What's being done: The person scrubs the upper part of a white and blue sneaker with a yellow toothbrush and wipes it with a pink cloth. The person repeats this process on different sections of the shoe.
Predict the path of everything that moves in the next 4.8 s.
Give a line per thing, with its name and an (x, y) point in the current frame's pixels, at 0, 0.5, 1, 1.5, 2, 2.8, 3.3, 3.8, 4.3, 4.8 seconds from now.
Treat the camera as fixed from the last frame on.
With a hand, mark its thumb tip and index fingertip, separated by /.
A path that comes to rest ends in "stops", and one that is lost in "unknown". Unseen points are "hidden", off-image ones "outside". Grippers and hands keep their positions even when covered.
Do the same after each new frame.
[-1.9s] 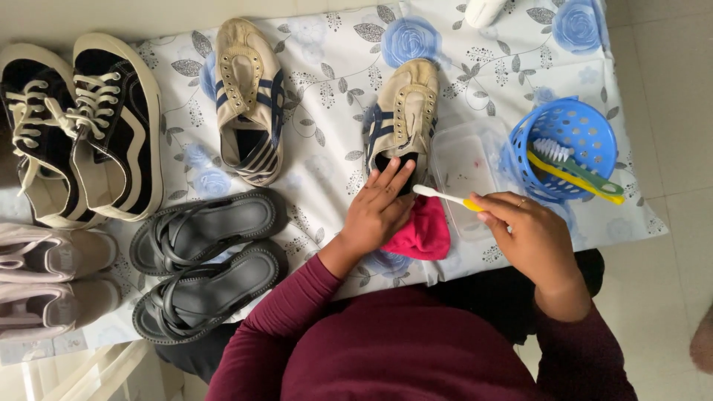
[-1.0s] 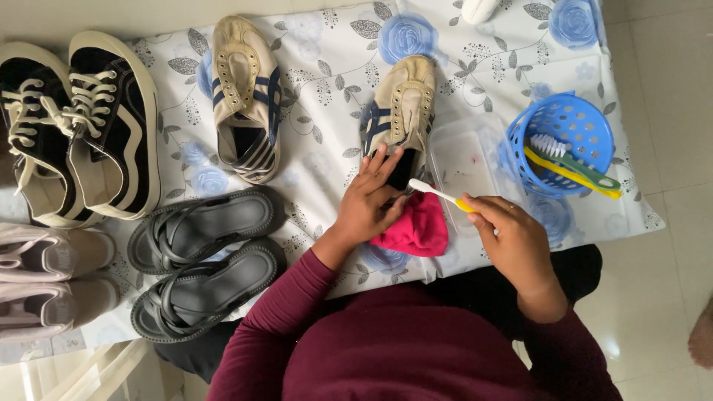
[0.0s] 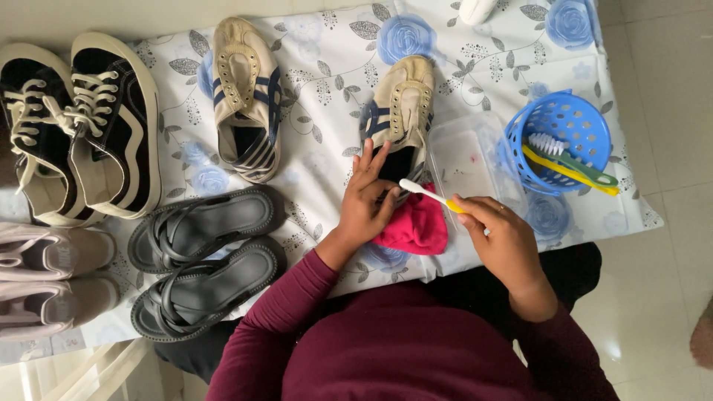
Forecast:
yellow and white toothbrush: (453, 206) (455, 204) (458, 204) (454, 201) (459, 193) (495, 181) (474, 199) stops
right hand: (461, 214)/(454, 199) (460, 215)/(454, 200) (465, 216)/(457, 198) (470, 212)/(459, 199) (475, 207)/(465, 191) (511, 213)/(498, 178) (467, 226)/(449, 204) stops

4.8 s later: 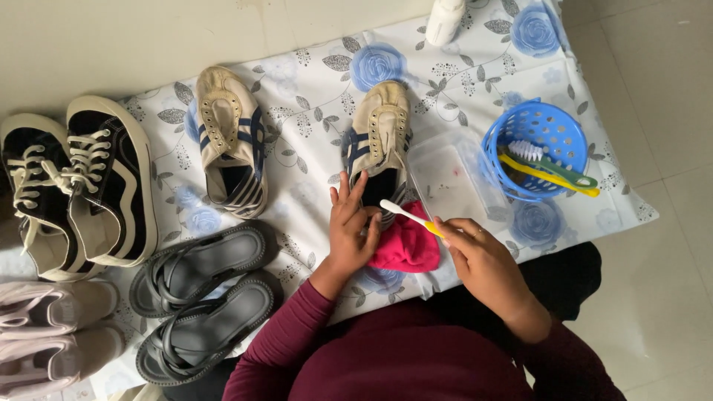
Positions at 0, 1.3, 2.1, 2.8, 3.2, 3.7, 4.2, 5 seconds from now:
yellow and white toothbrush: (432, 227) (469, 204) (461, 210) stops
pink cloth: (407, 243) (407, 243) (411, 229) (410, 222) (409, 216) (398, 231) stops
left hand: (379, 213)/(381, 215) (389, 216)/(388, 215) (387, 213)/(384, 215) (392, 219)/(391, 217) stops
right hand: (454, 244)/(434, 225) (488, 224)/(473, 200) (384, 255)/(385, 258) (411, 172)/(411, 163) (402, 163)/(406, 161) (399, 206)/(398, 201) (401, 199)/(403, 190) (400, 207)/(399, 197)

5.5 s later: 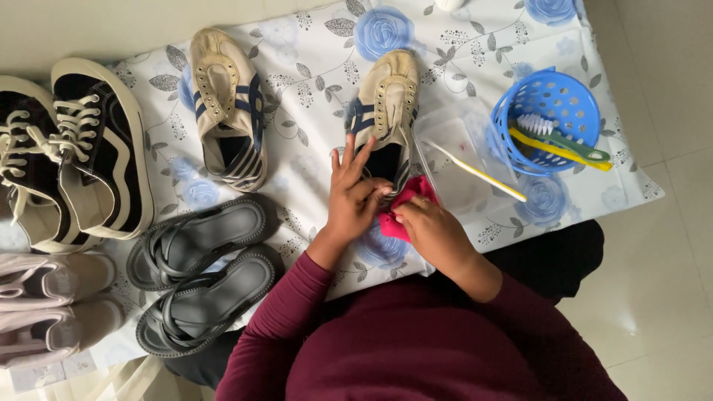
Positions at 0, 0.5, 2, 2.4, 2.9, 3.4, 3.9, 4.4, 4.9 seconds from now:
yellow and white toothbrush: (477, 172) (477, 172) (497, 174) (507, 180) (510, 170) (521, 165) (505, 181) (508, 175) (451, 185)
pink cloth: (405, 207) (398, 224) (418, 218) stops
left hand: (394, 186)/(391, 186) (391, 187)/(382, 190) (408, 196)/(395, 198) (407, 194)/(396, 195) (407, 195)/(399, 193) (426, 208)/(426, 191) (428, 211)/(441, 192) (396, 190)/(381, 196) (385, 190)/(384, 191)
right hand: (400, 216)/(398, 213) (395, 194)/(391, 180) (482, 192)/(467, 171) (481, 204)/(460, 172) (485, 200)/(470, 166) (489, 201)/(481, 163) (473, 215)/(459, 181) (476, 201)/(463, 170) (463, 184)/(448, 183)

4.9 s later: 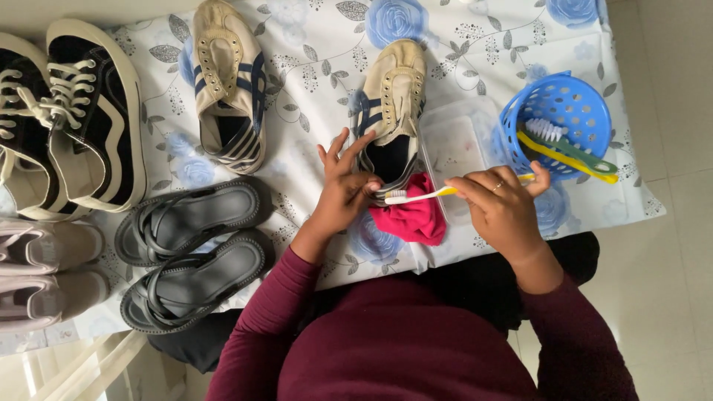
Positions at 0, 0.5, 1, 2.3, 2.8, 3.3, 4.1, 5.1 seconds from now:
yellow and white toothbrush: (452, 189) (445, 187) (462, 182) (448, 197) (457, 186) (449, 199) (445, 193) (433, 186)
left hand: (383, 185)/(382, 185) (383, 187)/(381, 190) (392, 201)/(382, 194) (391, 195)/(385, 192) (391, 197)/(387, 194) (385, 195)/(381, 189) (381, 190)/(382, 190) (380, 189)/(384, 191)
right hand: (464, 186)/(449, 183) (457, 183)/(440, 182) (473, 184)/(459, 176) (459, 203)/(445, 190) (470, 192)/(457, 175) (455, 202)/(446, 189) (455, 191)/(438, 186) (443, 180)/(422, 180)

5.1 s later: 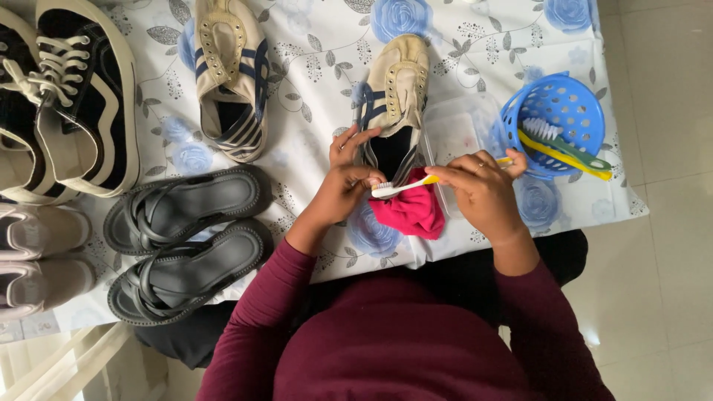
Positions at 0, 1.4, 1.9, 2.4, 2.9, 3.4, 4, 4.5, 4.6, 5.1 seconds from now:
yellow and white toothbrush: (438, 177) (446, 186) (433, 191) (429, 183) (435, 185) (458, 168) (422, 152) (422, 138) stops
left hand: (385, 180)/(388, 182) (377, 175)/(374, 174) (376, 174)/(374, 172) (374, 174)/(373, 173) (375, 173)/(374, 174) (393, 187)/(360, 158) (404, 183)/(398, 183) stops
right hand: (447, 172)/(427, 171) (447, 186)/(440, 181) (439, 191)/(434, 187) (432, 183)/(426, 178) (441, 183)/(436, 179) (460, 169)/(463, 155) (425, 151)/(434, 145) (423, 138)/(438, 135) stops

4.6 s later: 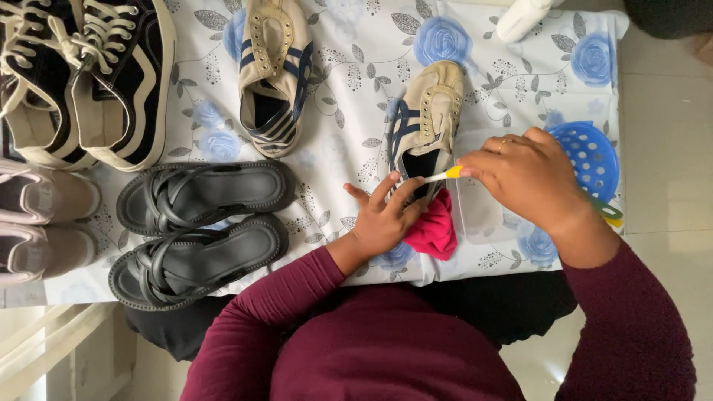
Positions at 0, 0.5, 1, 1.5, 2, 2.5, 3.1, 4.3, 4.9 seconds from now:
yellow and white toothbrush: (458, 172) (455, 168) (455, 163) (456, 155) (455, 154) (464, 160) (461, 170) (463, 169) (459, 181)
left hand: (425, 203)/(420, 206) (425, 203)/(420, 203) (425, 204)/(420, 203) (429, 205)/(420, 202) (427, 207)/(411, 190) (423, 211)/(407, 198) stops
right hand: (461, 171)/(477, 169) (455, 168)/(472, 169) (453, 161)/(468, 161) (454, 153)/(467, 154) (452, 156)/(467, 150) (464, 162)/(468, 152) (463, 175)/(470, 167) (463, 173)/(470, 167) (460, 183)/(467, 180)

